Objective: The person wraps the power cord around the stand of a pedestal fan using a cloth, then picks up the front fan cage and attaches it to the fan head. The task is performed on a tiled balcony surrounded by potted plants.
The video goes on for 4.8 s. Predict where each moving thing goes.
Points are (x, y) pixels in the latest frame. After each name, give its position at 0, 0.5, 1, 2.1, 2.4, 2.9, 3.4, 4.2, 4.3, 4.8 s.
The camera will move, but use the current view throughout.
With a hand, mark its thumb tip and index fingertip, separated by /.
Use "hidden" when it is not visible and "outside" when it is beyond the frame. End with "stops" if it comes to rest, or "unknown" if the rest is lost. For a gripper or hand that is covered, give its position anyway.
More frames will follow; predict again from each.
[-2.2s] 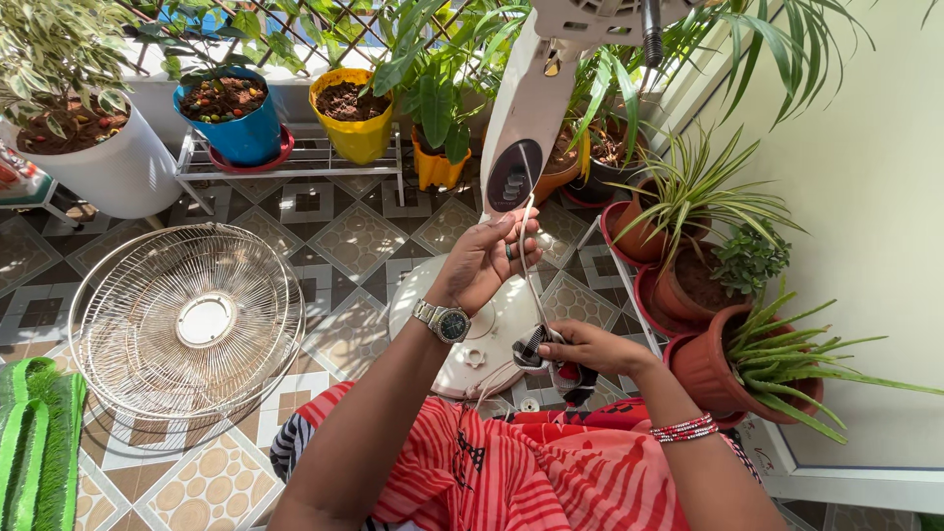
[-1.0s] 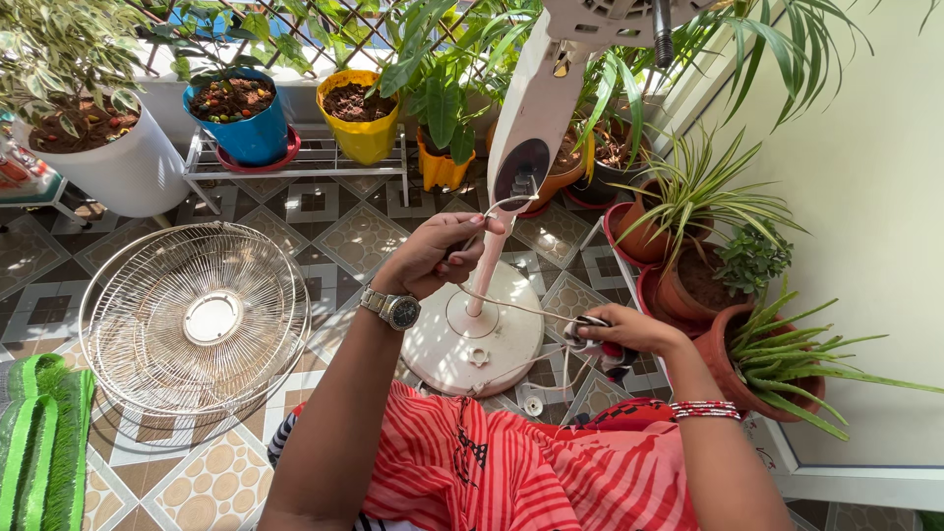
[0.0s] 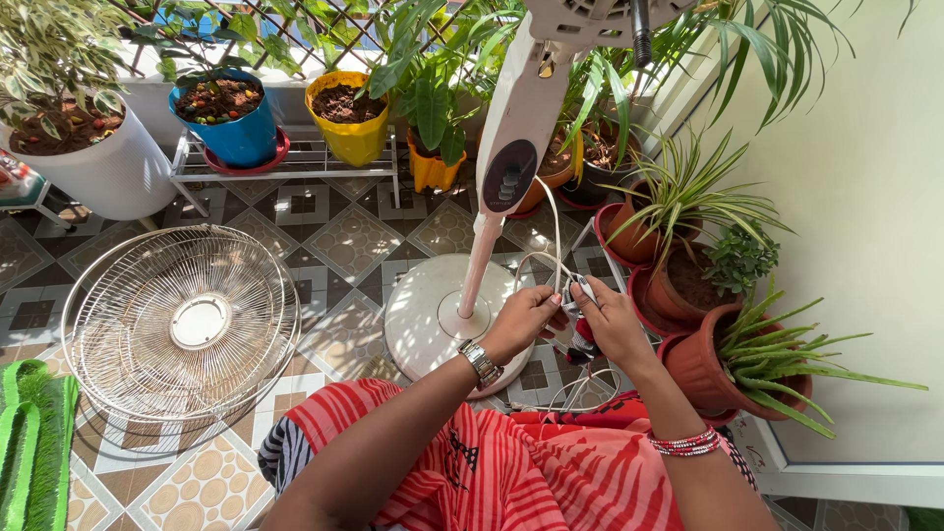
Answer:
white power cord: (556, 265) (556, 270) (514, 253) (555, 273) (550, 275) (515, 259) (512, 264) (514, 261) (512, 265) (529, 283)
black, white and red patterned cloth: (580, 317) (557, 365) (565, 383) (573, 354) (560, 362) (568, 388) (634, 348) (555, 391) (585, 390) (788, 316)
left hand: (557, 297)/(560, 315) (550, 271)/(567, 271) (499, 232)/(518, 236) (550, 274)/(561, 290) (548, 272)/(559, 286) (491, 226)/(496, 238) (494, 236)/(497, 252) (501, 232)/(511, 244) (508, 236)/(514, 246) (504, 235)/(507, 254)
right hand: (575, 287)/(575, 296) (545, 346)/(544, 349) (547, 369)/(555, 375) (561, 319)/(551, 324) (546, 335)/(548, 338) (546, 373)/(550, 382) (623, 344)/(615, 332) (535, 403)/(519, 394) (575, 401)/(550, 389) (812, 285)/(805, 289)

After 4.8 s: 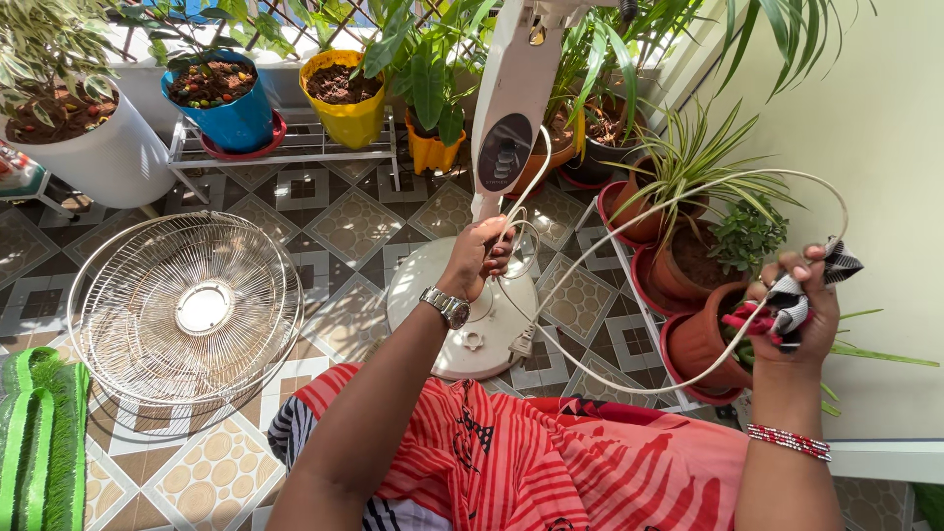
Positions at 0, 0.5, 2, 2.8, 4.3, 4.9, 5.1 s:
white power cord: (528, 265) (522, 268) (542, 252) (524, 239) (551, 243) (543, 234) (519, 223)
black, white and red patterned cloth: (797, 298) (702, 303) (565, 332) (561, 325) (565, 327) (604, 333) (627, 328)
left hand: (502, 217)/(505, 236) (524, 229)/(521, 253) (555, 254)/(575, 269) (529, 231)/(543, 240) (540, 250)/(557, 258) (492, 212)/(503, 223) (456, 192)/(472, 205)
right hand: (823, 266)/(815, 270) (695, 277)/(688, 273) (543, 310)/(549, 310) (537, 315)/(539, 308) (548, 336)/(560, 280) (577, 335)/(569, 332) (600, 320)/(607, 326)

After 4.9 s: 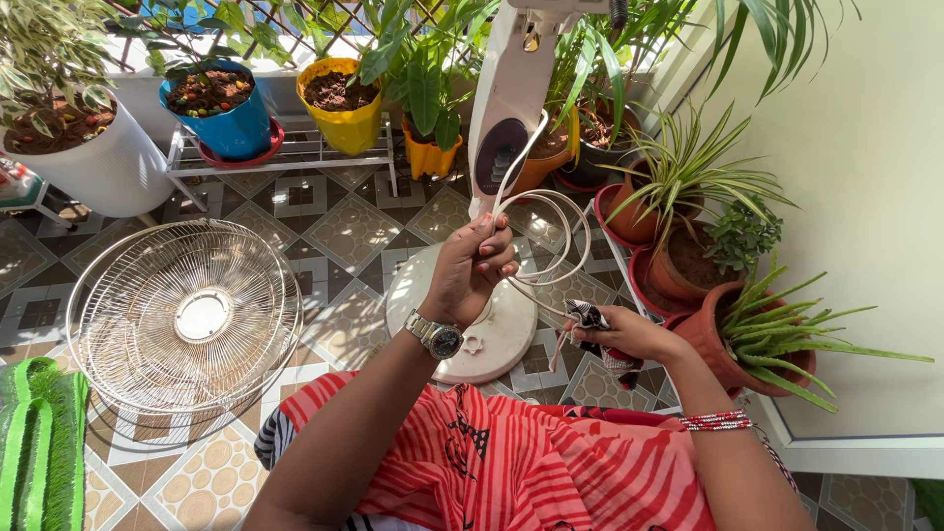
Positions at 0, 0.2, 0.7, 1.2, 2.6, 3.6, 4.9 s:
white power cord: (538, 236) (515, 226) (548, 258) (536, 255) (519, 234) (539, 259) (560, 249)
black, white and red patterned cloth: (602, 333) (625, 328) (644, 297) (580, 300) (659, 342) (576, 300) (614, 340)
left hand: (487, 215)/(498, 226) (451, 196)/(467, 209) (538, 259)/(546, 280) (543, 266)/(554, 275) (469, 203)/(477, 212) (545, 264)/(558, 275) (507, 226)/(517, 240)
right hand: (575, 335)/(567, 333) (598, 320)/(605, 327) (631, 284)/(642, 290) (567, 291)/(569, 274) (634, 333)/(636, 339) (570, 310)/(568, 270) (595, 336)/(579, 311)

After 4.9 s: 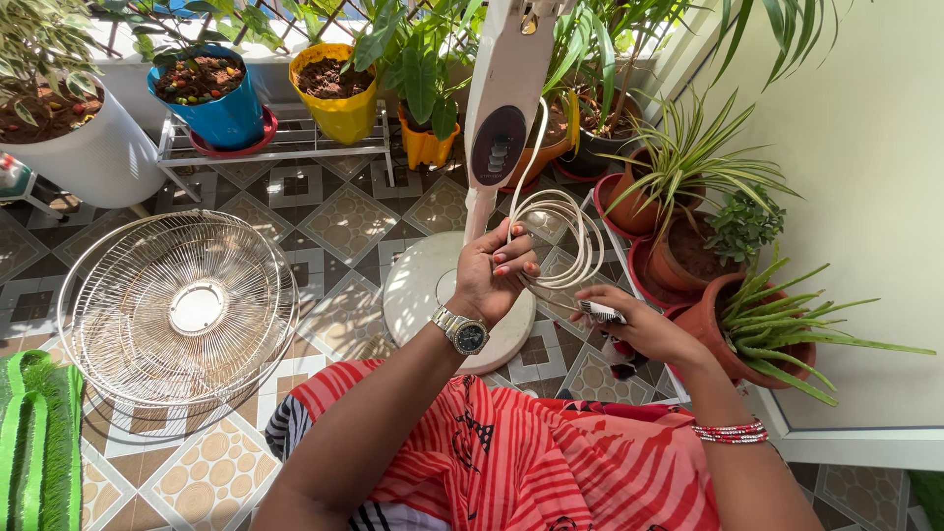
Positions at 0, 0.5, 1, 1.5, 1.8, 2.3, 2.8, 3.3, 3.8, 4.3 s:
white power cord: (558, 240) (559, 262) (561, 275) (552, 263) (562, 268) (559, 262) (558, 247) (563, 228) (564, 213) (547, 220)
black, white and red patterned cloth: (611, 333) (588, 307) (596, 317) (584, 320) (592, 316) (588, 297) (636, 272) (652, 262) (671, 265) (644, 284)
left hand: (503, 217)/(514, 232) (515, 227)/(520, 244) (521, 232)/(520, 253) (506, 223)/(511, 244) (518, 230)/(526, 254) (518, 227)/(527, 253) (504, 215)/(514, 241) (529, 222)/(532, 241) (524, 209)/(533, 229) (512, 208)/(521, 226)
right hand: (591, 329)/(576, 304) (588, 267)/(572, 258) (574, 278)/(561, 258) (573, 296)/(554, 268) (625, 264)/(576, 255) (564, 253)/(594, 226) (654, 226)/(672, 236) (725, 216)/(713, 241) (746, 214)/(729, 235) (640, 228)/(664, 221)

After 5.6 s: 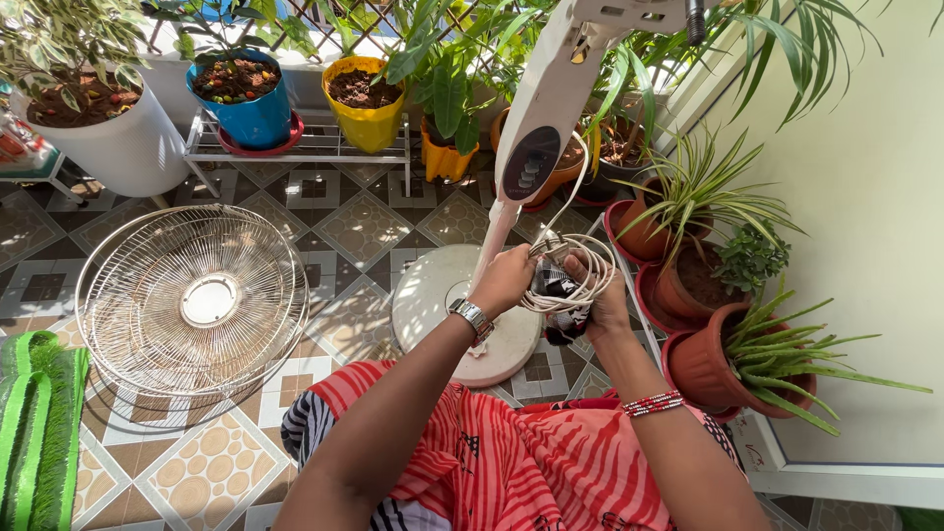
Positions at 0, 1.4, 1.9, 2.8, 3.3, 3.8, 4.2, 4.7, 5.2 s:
white power cord: (569, 273) (554, 256) (562, 259) (624, 197) (641, 82) (615, 70) (622, 60) (614, 60) (610, 90)
black, white and red patterned cloth: (563, 305) (599, 321) (590, 322) (674, 266) (721, 138) (723, 116) (696, 134) (655, 119) (647, 131)
left hand: (538, 255)/(528, 260) (522, 225)/(528, 252) (529, 226)/(536, 257) (608, 264)/(601, 223) (646, 131)/(629, 107) (627, 99)/(607, 91) (621, 99)/(607, 86) (611, 88)/(600, 76) (591, 76)/(581, 70)
right hand: (569, 261)/(569, 254) (568, 276)/(568, 241) (577, 257)/(591, 228) (650, 211)/(619, 215) (645, 124)/(609, 122) (601, 106)/(582, 131) (641, 93)/(621, 110) (635, 29)/(619, 45) (670, 44)/(680, 17)

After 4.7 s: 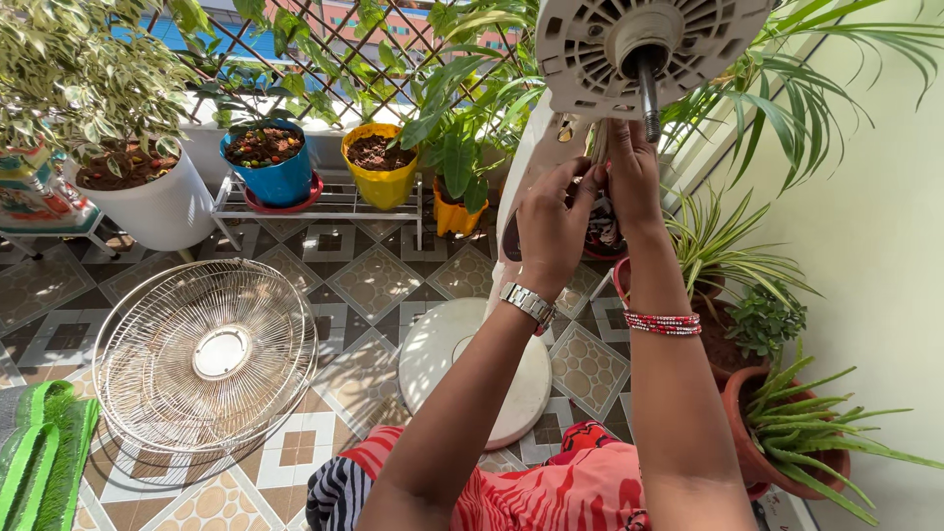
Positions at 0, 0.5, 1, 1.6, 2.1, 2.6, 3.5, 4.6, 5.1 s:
white power cord: (596, 148) (591, 175) (591, 175) (591, 175) (591, 175) (591, 175) (591, 175) hidden hidden
black, white and red patterned cloth: (602, 230) (595, 233) (593, 295) (516, 439) (507, 423) stops
round white wire fan cage: (207, 355) (207, 355) (207, 355) (207, 355) (207, 355) (207, 355) (207, 355) (207, 355) (221, 341)
left hand: (593, 173)/(584, 161) (573, 163)/(567, 155) (499, 205)/(503, 230) (432, 385)/(436, 383) (453, 371)/(442, 380) outside outside (231, 424)/(238, 430) (242, 426)/(231, 433)
right hand: (618, 116)/(606, 128) (648, 133)/(660, 105) (644, 231)/(631, 232) (523, 370)/(527, 376) (443, 376)/(447, 368) (442, 389)/(442, 383) (464, 393)/(461, 383) (337, 388)/(340, 376) (331, 389)/(336, 379)

